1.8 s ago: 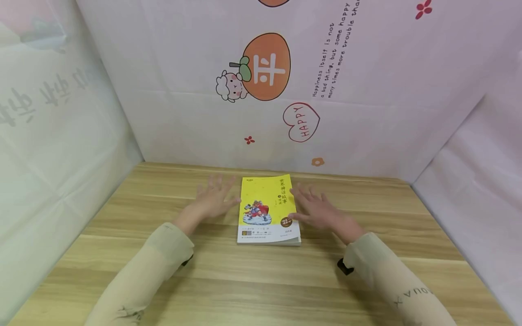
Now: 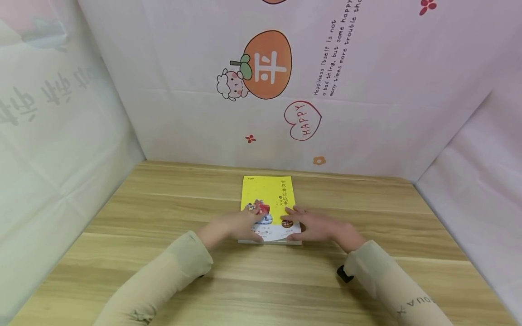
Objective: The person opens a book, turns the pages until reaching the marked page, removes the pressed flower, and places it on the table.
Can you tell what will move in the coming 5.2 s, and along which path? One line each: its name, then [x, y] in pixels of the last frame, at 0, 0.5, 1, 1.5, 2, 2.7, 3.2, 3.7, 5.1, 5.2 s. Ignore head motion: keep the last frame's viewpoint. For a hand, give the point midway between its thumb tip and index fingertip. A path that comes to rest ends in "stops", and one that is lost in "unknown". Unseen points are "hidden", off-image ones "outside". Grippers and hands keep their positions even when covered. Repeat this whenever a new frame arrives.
yellow paperback book: [269, 208] [269, 209] [269, 209] [269, 209] [269, 209] [266, 208] [254, 205] [251, 206] stops
left hand: [271, 228] [278, 227] [279, 226] [277, 221] [277, 214] [255, 187] [244, 196] [245, 202] unknown
right hand: [289, 228] [288, 223] [289, 220] [297, 208] [290, 226] [289, 227] [289, 227] [288, 229] [295, 227] [295, 225]

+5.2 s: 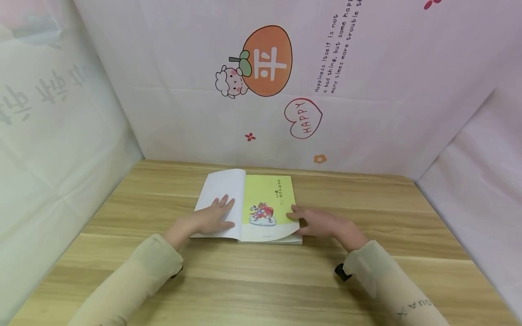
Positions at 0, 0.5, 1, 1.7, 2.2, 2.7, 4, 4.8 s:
right hand: [296, 224] [290, 210] [271, 215] [251, 220] [245, 227] [257, 225] [292, 236] [299, 226]

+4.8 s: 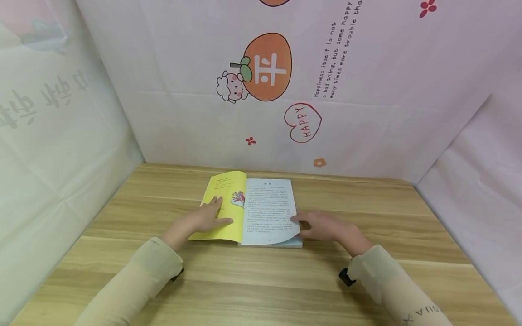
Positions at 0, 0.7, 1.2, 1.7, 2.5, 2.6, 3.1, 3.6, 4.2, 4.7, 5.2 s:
right hand: [298, 228] [272, 219] [254, 222] [243, 223] [266, 225] [272, 227] [282, 237] [287, 239] [292, 235] [292, 232] [291, 225]

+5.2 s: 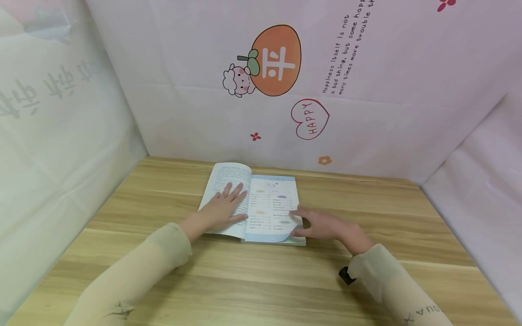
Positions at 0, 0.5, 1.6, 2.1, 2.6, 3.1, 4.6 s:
right hand: [295, 223] [292, 217] [254, 219] [248, 223] [256, 223] [281, 234] unknown

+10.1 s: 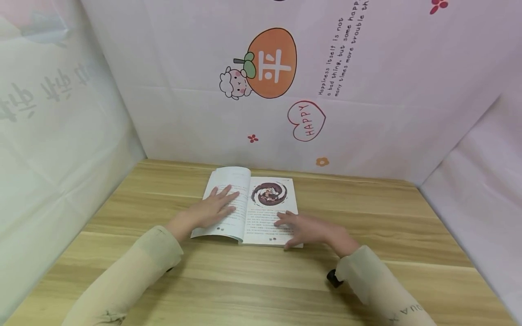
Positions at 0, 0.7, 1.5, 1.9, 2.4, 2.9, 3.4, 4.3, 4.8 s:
right hand: [284, 238] [294, 237] [289, 212] [273, 215] [256, 221] [245, 228] [252, 232] [288, 235] [292, 230]

